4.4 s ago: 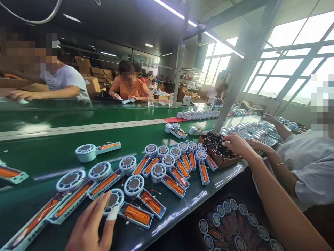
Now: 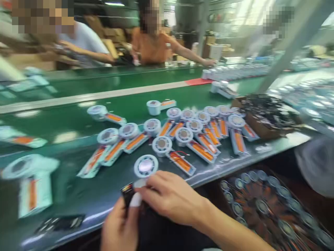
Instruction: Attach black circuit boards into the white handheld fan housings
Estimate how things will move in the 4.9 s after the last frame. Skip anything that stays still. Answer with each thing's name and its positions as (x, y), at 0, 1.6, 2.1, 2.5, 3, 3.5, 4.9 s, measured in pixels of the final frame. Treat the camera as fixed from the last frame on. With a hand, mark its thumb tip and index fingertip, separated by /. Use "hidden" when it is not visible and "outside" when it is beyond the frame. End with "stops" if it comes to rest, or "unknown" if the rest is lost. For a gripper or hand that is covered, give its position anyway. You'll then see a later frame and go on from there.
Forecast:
black circuit board: (128, 195) hidden (134, 197) (129, 208) (131, 201) (129, 201) (133, 194)

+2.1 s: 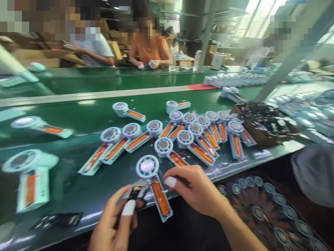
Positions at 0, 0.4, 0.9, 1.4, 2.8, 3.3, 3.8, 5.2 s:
black circuit board: (134, 197) (129, 208) (131, 201) (129, 200) (133, 194) (130, 204) (126, 207) (132, 203)
left hand: (128, 204)/(126, 191) (126, 214)/(135, 192) (127, 215)/(137, 205) (129, 206)/(138, 204) unknown
right hand: (164, 184)/(158, 182) (155, 180)/(146, 185) (144, 195)/(130, 201) (143, 202)/(126, 206) (139, 190)/(135, 186) (167, 194)/(142, 200) (144, 189)/(136, 196) (141, 197)/(130, 204)

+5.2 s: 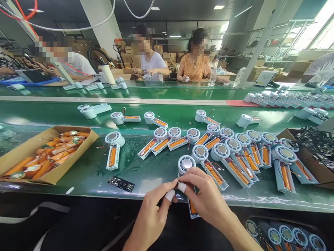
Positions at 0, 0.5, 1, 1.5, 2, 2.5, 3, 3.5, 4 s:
white handheld fan housing: (189, 178) (189, 178) (191, 189) (182, 187) (176, 179) (182, 186) (183, 182) (180, 180) (176, 173)
black circuit board: (176, 187) (170, 185) (209, 214) (200, 192) (190, 188) (188, 212) (197, 205) (188, 200) (183, 187)
left hand: (173, 192)/(180, 184) (174, 188)/(177, 180) (191, 191)/(191, 187) (176, 192)/(177, 180) (173, 187)/(170, 176) (177, 190)/(182, 184) (182, 187)/(183, 175) (175, 184)/(175, 177) (177, 185)/(171, 174)
right hand: (183, 185)/(175, 187) (191, 174)/(184, 172) (192, 192)/(189, 189) (196, 198)/(192, 186) (201, 191)/(190, 187) (191, 218)/(200, 231) (193, 186)/(196, 215) (187, 210)/(185, 190) (190, 208)/(185, 176)

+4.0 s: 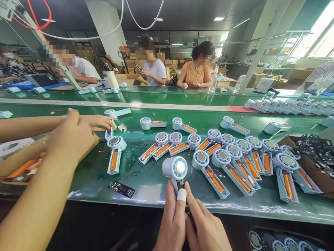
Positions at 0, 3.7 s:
white handheld fan housing: (177, 178) (171, 169)
black circuit board: (184, 194) (166, 179)
left hand: (178, 191)/(172, 180) (200, 198)/(201, 193)
right hand: (191, 216)/(186, 182) (227, 185)/(220, 172)

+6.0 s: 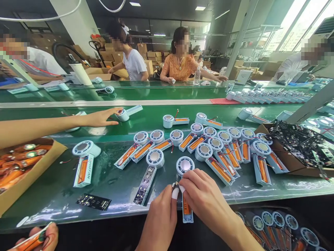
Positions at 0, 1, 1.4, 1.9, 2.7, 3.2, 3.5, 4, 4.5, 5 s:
white handheld fan housing: (186, 181) (186, 181) (186, 181) (187, 186) (186, 188) (183, 187) stops
black circuit board: (175, 187) (176, 189) (170, 189) (170, 194) (172, 200) (169, 195) (170, 194) (172, 188) (169, 198) (167, 198)
left hand: (173, 192)/(178, 199) (173, 194)/(176, 207) (171, 193)/(175, 183) (166, 199)/(171, 182) (167, 210)/(184, 191) (167, 199)/(171, 188) (167, 199)/(169, 203) (173, 194)/(181, 194) (169, 200)/(171, 186) (168, 202)/(176, 188)
right hand: (185, 184)/(180, 190) (184, 185)/(175, 189) (198, 180)/(192, 175) (200, 195)/(189, 188) (195, 197)/(190, 188) (189, 180)/(185, 173) (182, 189)/(173, 188) (185, 192)/(174, 190) (185, 189)/(178, 191) (182, 187)/(178, 193)

